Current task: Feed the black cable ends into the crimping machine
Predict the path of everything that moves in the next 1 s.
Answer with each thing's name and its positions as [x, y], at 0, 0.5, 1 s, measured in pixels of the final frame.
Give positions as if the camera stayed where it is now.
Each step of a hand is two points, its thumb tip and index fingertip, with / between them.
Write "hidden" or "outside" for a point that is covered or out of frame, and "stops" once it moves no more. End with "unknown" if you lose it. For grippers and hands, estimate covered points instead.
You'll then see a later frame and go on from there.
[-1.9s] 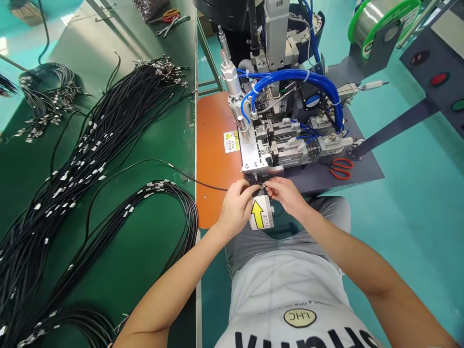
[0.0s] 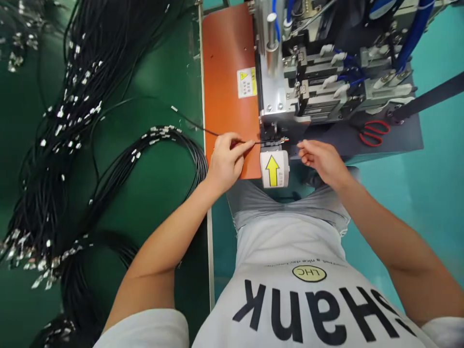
black cable with white label: [152, 98] [126, 90] [123, 82]
left hand: [244, 152]/[255, 143] [241, 155]/[253, 144] [239, 137]/[249, 123]
right hand: [303, 142]/[298, 149] [307, 167]/[305, 170] [313, 171]/[309, 172]

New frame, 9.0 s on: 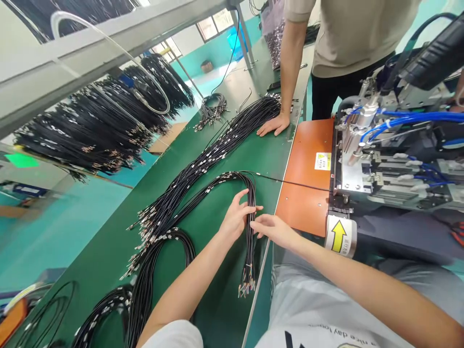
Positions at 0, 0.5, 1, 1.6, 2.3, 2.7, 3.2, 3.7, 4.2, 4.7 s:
black cable with white label: hidden hidden [250, 183] [254, 179] [256, 175] [266, 175] [278, 171] [280, 169] stops
left hand: [256, 208]/[249, 190] [254, 204]/[247, 193] [251, 210]/[253, 205] [253, 210]/[254, 203] [314, 224]/[322, 217] [325, 218]/[324, 218] [355, 216]/[358, 219] [348, 210]/[351, 212] [349, 209]/[350, 210] [351, 210]/[353, 208]
right hand: [252, 222]/[253, 224] [251, 207]/[257, 212] [252, 199]/[256, 198] [258, 188]/[260, 191] [331, 235]/[326, 223] [350, 231]/[349, 224] [362, 222]/[359, 214] [370, 206]/[371, 213] [353, 211]/[355, 214] [354, 211]/[354, 213]

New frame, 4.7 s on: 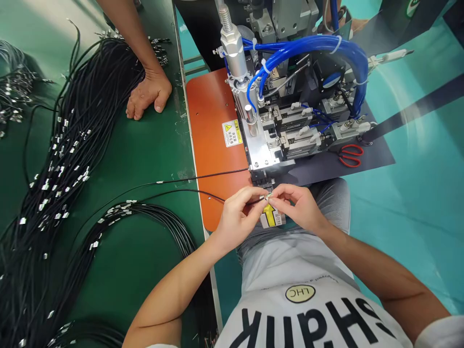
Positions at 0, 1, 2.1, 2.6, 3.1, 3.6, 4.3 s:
black cable with white label: [145, 199] [149, 199] [149, 199] [151, 199] [152, 197] [151, 198] [157, 198]
right hand: [269, 202]/[271, 202] [270, 202]/[269, 205] [268, 198]/[268, 198] [269, 199]/[269, 200] [268, 198]/[269, 199] [270, 196]/[268, 194] [280, 189]/[280, 194]

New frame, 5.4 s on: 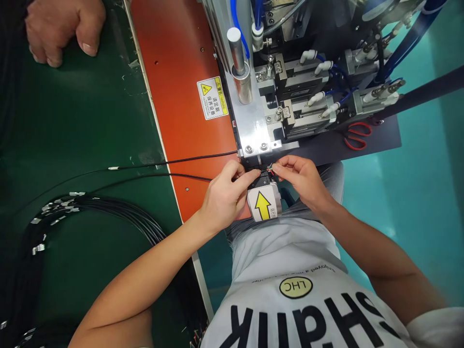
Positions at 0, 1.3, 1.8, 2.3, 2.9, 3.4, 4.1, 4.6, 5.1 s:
black cable with white label: [109, 187] [107, 185] [102, 185] [99, 184] [99, 185] [97, 184] [98, 183] [88, 190] [87, 188]

